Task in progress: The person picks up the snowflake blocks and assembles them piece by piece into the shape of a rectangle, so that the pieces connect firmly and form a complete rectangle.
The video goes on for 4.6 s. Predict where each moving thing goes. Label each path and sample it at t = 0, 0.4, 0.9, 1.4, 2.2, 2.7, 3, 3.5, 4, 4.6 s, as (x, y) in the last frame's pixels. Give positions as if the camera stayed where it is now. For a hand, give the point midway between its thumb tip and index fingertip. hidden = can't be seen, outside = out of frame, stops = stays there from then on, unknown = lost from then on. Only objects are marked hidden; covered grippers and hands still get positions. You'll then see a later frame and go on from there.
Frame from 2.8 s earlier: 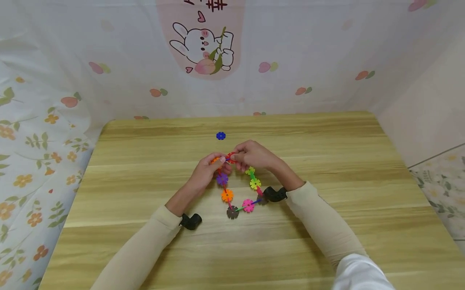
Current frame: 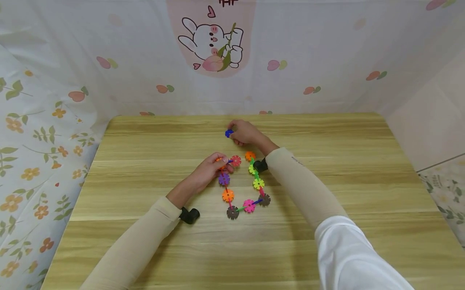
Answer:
blue snowflake block: (229, 133) (232, 134) (237, 135) (245, 136) (246, 149) (245, 154) (244, 157) stops
right hand: (231, 133) (235, 136) (240, 137) (248, 139) (250, 151) (250, 156) (248, 159) (245, 160) (246, 160) (252, 153)

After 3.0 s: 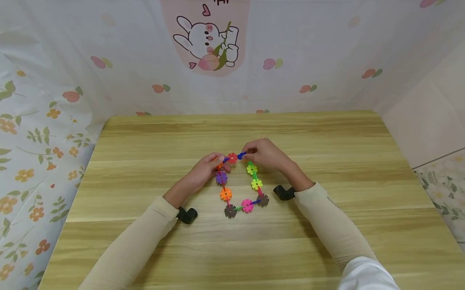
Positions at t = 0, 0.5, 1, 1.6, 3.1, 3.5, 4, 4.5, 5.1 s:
right hand: (245, 158) (242, 159) (243, 158) (250, 151) (251, 148) (248, 148) (247, 148) stops

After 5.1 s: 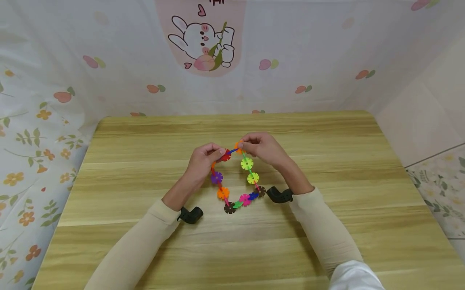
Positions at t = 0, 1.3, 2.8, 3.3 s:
multicolored snowflake block frame: (235, 178) (231, 168) (237, 175) (237, 176)
blue snowflake block: (233, 151) (223, 145) (214, 168) (214, 168)
left hand: (228, 152) (217, 147) (213, 178) (213, 178)
right hand: (240, 147) (250, 168) (256, 154) (257, 155)

